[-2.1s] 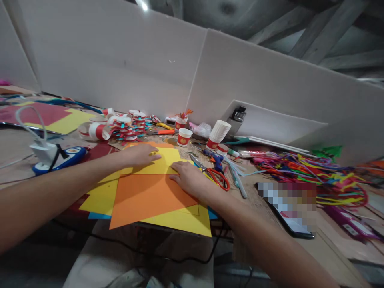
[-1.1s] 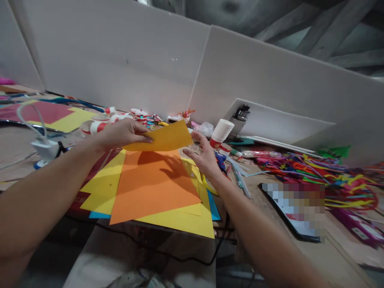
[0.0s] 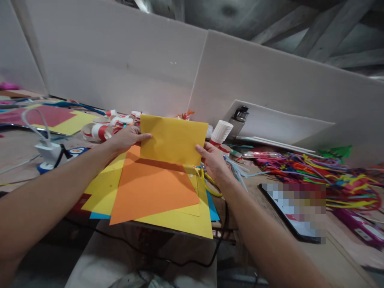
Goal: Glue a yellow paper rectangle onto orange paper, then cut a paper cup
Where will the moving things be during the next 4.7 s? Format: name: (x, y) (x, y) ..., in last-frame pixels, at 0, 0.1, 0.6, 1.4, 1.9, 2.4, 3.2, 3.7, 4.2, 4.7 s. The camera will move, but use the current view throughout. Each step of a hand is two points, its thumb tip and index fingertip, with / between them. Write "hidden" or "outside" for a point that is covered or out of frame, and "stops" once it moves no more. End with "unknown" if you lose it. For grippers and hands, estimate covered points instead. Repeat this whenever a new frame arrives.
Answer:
yellow paper sheet: (172, 141) (174, 143) (174, 145) (166, 155) (161, 150) (154, 158) (158, 162) (166, 164) stops
left hand: (154, 136)/(152, 140) (154, 138)/(150, 143) (153, 134)/(154, 140) (152, 138)/(151, 142) (147, 139)/(146, 141) (145, 143)/(139, 148) (158, 164)/(162, 153) (161, 179)/(170, 166) (152, 160)/(158, 165) (159, 169)/(166, 159)
right hand: (195, 147)/(194, 143) (196, 146)/(195, 144) (197, 147)/(197, 147) (190, 151)/(194, 147) (181, 166)/(181, 150) (186, 168)/(177, 168) (179, 172)/(176, 167) (214, 145)/(212, 146) (223, 145)/(221, 149) (211, 153)/(209, 156)

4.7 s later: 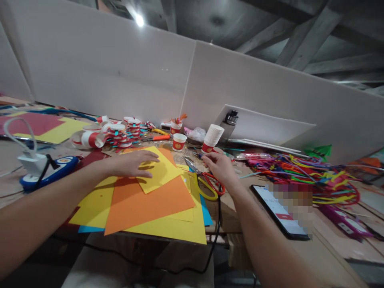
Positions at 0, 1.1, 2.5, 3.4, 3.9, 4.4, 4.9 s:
yellow paper sheet: (157, 170) (155, 169) (150, 167) (137, 168) (141, 170) stops
orange utility knife: (160, 138) (156, 137) (170, 152) (189, 156) (186, 168) (187, 172) (188, 171)
left hand: (151, 176)/(159, 164) (150, 164)/(143, 152) (144, 156)/(138, 148) (150, 143)/(158, 139) (151, 148)/(154, 152) (154, 147)/(155, 151) (153, 146)/(155, 148)
right hand: (203, 157)/(201, 160) (157, 139)/(157, 137) (164, 159)/(169, 155) (186, 156)/(186, 156) (188, 172)/(188, 171) (187, 176)/(185, 170) (190, 174)/(187, 168)

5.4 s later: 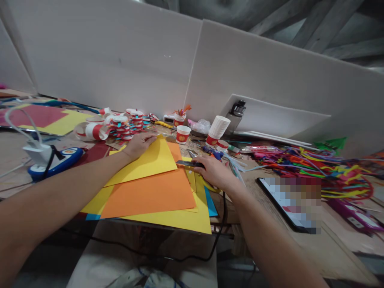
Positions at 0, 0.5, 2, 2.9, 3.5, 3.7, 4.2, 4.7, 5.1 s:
yellow paper sheet: (148, 162) (147, 162) (144, 166) (145, 158) (142, 157) stops
orange utility knife: (192, 164) (192, 165) (190, 170) (189, 171) (188, 171) stops
left hand: (157, 137)/(159, 138) (156, 137)/(156, 140) (166, 168)/(172, 164) (162, 173)/(175, 163) (160, 175)/(174, 166) stops
right hand: (195, 168)/(192, 162) (195, 169)/(191, 163) (192, 172)/(185, 167) (192, 172)/(184, 168) (190, 173)/(182, 169) (189, 174)/(182, 169) (188, 174)/(181, 170) (186, 176)/(181, 170) (187, 173)/(181, 168)

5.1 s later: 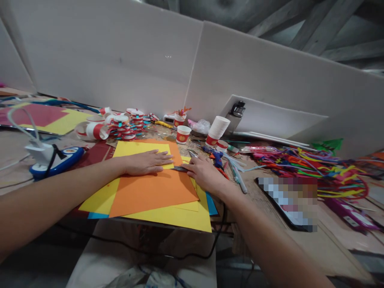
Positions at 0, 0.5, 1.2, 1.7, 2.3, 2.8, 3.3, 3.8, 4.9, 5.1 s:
orange utility knife: (186, 170) (184, 170) (182, 170) (180, 169) (181, 170) (182, 169) (180, 169) (177, 168) (171, 168) (171, 168)
left hand: (164, 170)/(174, 162) (164, 170)/(174, 161) (164, 168)/(174, 160) (164, 167)/(174, 161) (164, 164)/(172, 158) (165, 162)/(172, 158) (164, 161)/(171, 158) (165, 162)/(172, 158) (163, 162)/(172, 158) (158, 156)/(167, 150)
right hand: (187, 172)/(181, 168) (184, 172)/(177, 167) (183, 172)/(177, 167) (180, 172)/(175, 168) (183, 173)/(178, 168) (182, 171)/(179, 168) (179, 172)/(176, 167) (176, 172)/(175, 166) (169, 171)/(169, 166) (169, 171)/(169, 167)

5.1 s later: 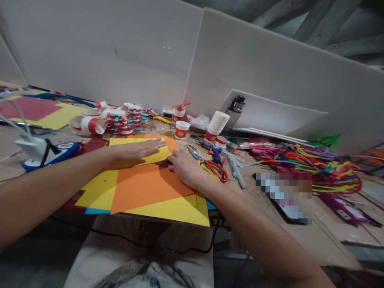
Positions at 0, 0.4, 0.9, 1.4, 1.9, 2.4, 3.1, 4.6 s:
orange utility knife: (170, 163) (174, 164) (173, 165) (169, 166) (167, 166) (162, 167) (153, 168) (154, 169)
right hand: (167, 167)/(168, 163) (172, 167)/(172, 163) (172, 169)/(171, 164) (167, 170)/(166, 165) (164, 170)/(163, 165) (162, 171)/(159, 165) (152, 172)/(151, 166) (152, 172)/(151, 169)

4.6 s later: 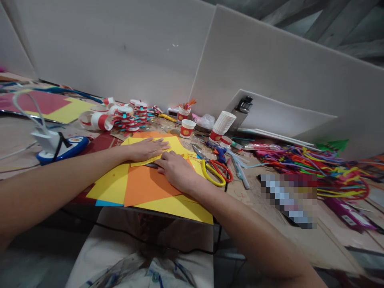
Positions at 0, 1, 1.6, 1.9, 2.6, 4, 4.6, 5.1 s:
yellow paper sheet: hidden (154, 151) (157, 151) (156, 150) (163, 128) (176, 122) (157, 122) (150, 138)
yellow paper rectangle: hidden hidden hidden hidden hidden hidden (207, 106) (189, 142)
orange utility knife: (159, 166) (153, 171) (178, 179) stops
right hand: (158, 169)/(157, 166) (154, 177)/(151, 174) (177, 161)/(175, 151) (173, 161)/(172, 156) (193, 138)/(190, 142) (196, 131)/(192, 130) (212, 127)/(213, 122) (206, 133)/(210, 129)

